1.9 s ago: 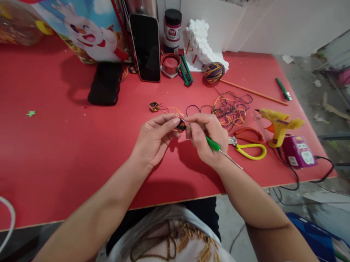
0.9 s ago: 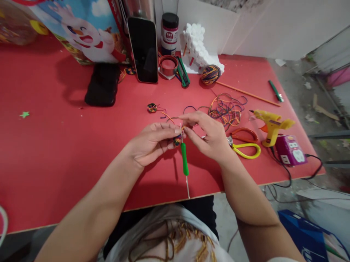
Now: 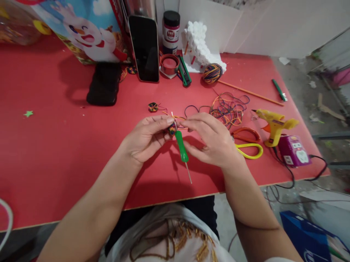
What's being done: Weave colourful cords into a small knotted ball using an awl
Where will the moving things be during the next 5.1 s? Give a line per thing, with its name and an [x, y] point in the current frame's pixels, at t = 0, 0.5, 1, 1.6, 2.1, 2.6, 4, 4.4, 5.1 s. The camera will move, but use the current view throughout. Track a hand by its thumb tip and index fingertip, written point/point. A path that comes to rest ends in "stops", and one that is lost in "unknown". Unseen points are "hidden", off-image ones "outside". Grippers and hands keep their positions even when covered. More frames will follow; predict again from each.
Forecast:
green-handled awl: [182, 147] [201, 136] [206, 135] [209, 131] [212, 127] [208, 126] [192, 131] [198, 126] [195, 130]
small multicoloured knotted cord ball: [172, 130] [175, 127] [171, 124] [173, 125] [180, 125] [182, 124] [178, 131] [181, 125] [177, 132]
left hand: [179, 120]/[177, 122] [181, 119]/[176, 117] [175, 115]/[171, 115] [179, 118]/[174, 117] [179, 122]/[179, 116] [182, 118]/[178, 118] [178, 115]/[171, 119] [182, 121]/[176, 119] [180, 117]/[176, 120]
right hand: [183, 140]/[180, 126] [189, 130]/[186, 128] [193, 129]/[186, 130] [196, 124]/[187, 129] [200, 118]/[190, 124] [197, 117]/[187, 122] [181, 125]/[175, 126] [188, 120]/[181, 119] [184, 125]/[178, 123]

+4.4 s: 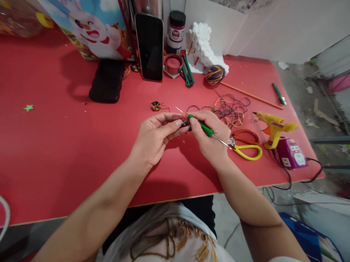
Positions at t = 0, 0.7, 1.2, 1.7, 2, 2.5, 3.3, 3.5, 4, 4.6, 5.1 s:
green-handled awl: [202, 126] [199, 130] [204, 129] [202, 135] [203, 135] [210, 131] [200, 137] [200, 137] [193, 138] [184, 143] [188, 161]
small multicoloured knotted cord ball: [185, 124] [180, 131] [179, 131] [172, 125] [175, 126] [182, 129] [180, 124] [180, 124] [177, 125] [174, 128] [184, 144]
left hand: [187, 120]/[180, 118] [184, 116]/[180, 120] [188, 116]/[179, 118] [176, 126]/[177, 122] [176, 125]/[180, 121] [188, 117]/[181, 120] [183, 113]/[179, 116] [183, 114]/[179, 117] [181, 113]/[177, 117] [179, 117]/[177, 120] [196, 134]/[188, 136]
right hand: [192, 120]/[185, 118] [188, 125]/[182, 122] [193, 122]/[190, 125] [188, 128]/[186, 126] [190, 128]/[187, 127] [198, 124]/[193, 125] [188, 133]/[186, 125] [187, 133]/[186, 124] [180, 143]/[183, 115] [194, 130]/[186, 125] [197, 123]/[187, 124]

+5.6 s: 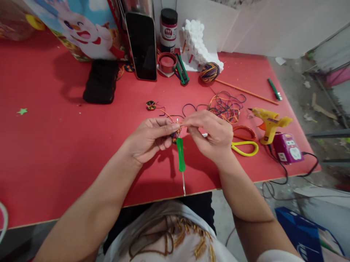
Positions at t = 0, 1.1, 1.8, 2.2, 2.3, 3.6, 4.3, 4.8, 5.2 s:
green-handled awl: [181, 155] [198, 135] [205, 136] [207, 135] [207, 135] [210, 127] stops
small multicoloured knotted cord ball: [175, 137] [173, 127] [169, 124] [168, 124] [168, 124] [174, 124] [171, 131] [170, 132] [173, 128]
left hand: [185, 126]/[178, 129] [180, 121]/[174, 121] [172, 116]/[167, 116] [170, 116]/[166, 116] [170, 115]/[166, 117] [176, 118]/[175, 115] [178, 117]/[172, 118] [178, 114]/[173, 116] [175, 113]/[170, 114]
right hand: [190, 125]/[181, 127] [185, 128]/[179, 125] [188, 127]/[176, 125] [190, 126]/[176, 125] [190, 126]/[176, 125] [195, 119]/[182, 115] [191, 121]/[179, 118] stops

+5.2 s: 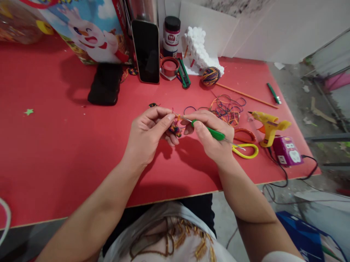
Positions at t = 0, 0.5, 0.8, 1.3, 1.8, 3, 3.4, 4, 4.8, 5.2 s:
green-handled awl: [209, 130] [211, 131] [212, 131] [210, 132] [215, 127] [208, 125] [209, 133] [206, 135] [199, 138] [189, 147]
small multicoloured knotted cord ball: [176, 130] [175, 128] [177, 130] [171, 125] [172, 125] [180, 133] [172, 123] [172, 124] [175, 126] [173, 130]
left hand: [178, 116]/[173, 117] [180, 116]/[174, 120] [182, 122]/[176, 120] [175, 115]/[169, 116] [175, 116]/[169, 116] [183, 126]/[178, 126] [175, 114]/[169, 115] [174, 115]/[169, 115] [177, 118]/[173, 116] [180, 120]/[174, 123]
right hand: [194, 123]/[183, 119] [196, 123]/[185, 119] [197, 123]/[185, 120] [197, 124]/[182, 120] [206, 116]/[191, 109] [190, 119]/[189, 120] [205, 124]/[186, 113] [198, 124]/[182, 115] [190, 130]/[176, 119] [190, 128]/[183, 109]

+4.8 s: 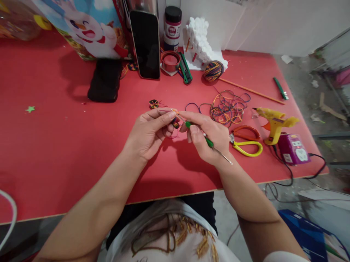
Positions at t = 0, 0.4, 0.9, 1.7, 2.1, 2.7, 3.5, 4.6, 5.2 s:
green-handled awl: [200, 135] [190, 145] [193, 162] [194, 152] [185, 127] [192, 126] [194, 125] hidden hidden
small multicoloured knotted cord ball: [176, 123] [173, 127] [184, 146] [183, 137] [174, 123] [173, 120] [176, 123] [175, 119] [178, 122]
left hand: [177, 115]/[173, 112] [180, 117]/[174, 120] [195, 139]/[188, 138] [191, 128]/[183, 129] [176, 113]/[170, 113] [174, 113]/[171, 111] [177, 117]/[177, 115] [179, 113]/[172, 116] [183, 115]/[177, 119]
right hand: [190, 127]/[176, 116] [191, 125]/[184, 104] [183, 132]/[182, 131] [191, 113]/[186, 111] [174, 131]/[177, 125] [181, 124]/[179, 131] [183, 122]/[181, 132] [177, 121]/[180, 116] [177, 124]/[178, 122]

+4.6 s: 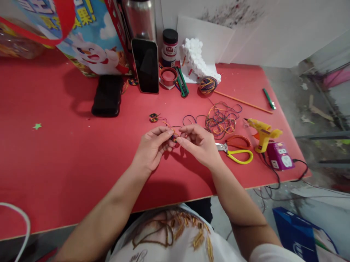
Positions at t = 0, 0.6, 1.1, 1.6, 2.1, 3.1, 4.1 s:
left hand: [177, 132]/[171, 133] [181, 133]/[175, 135] [183, 135]/[175, 137] [182, 134]/[175, 135] [177, 133]/[173, 131] [176, 134]/[174, 133] [175, 138]/[177, 138]

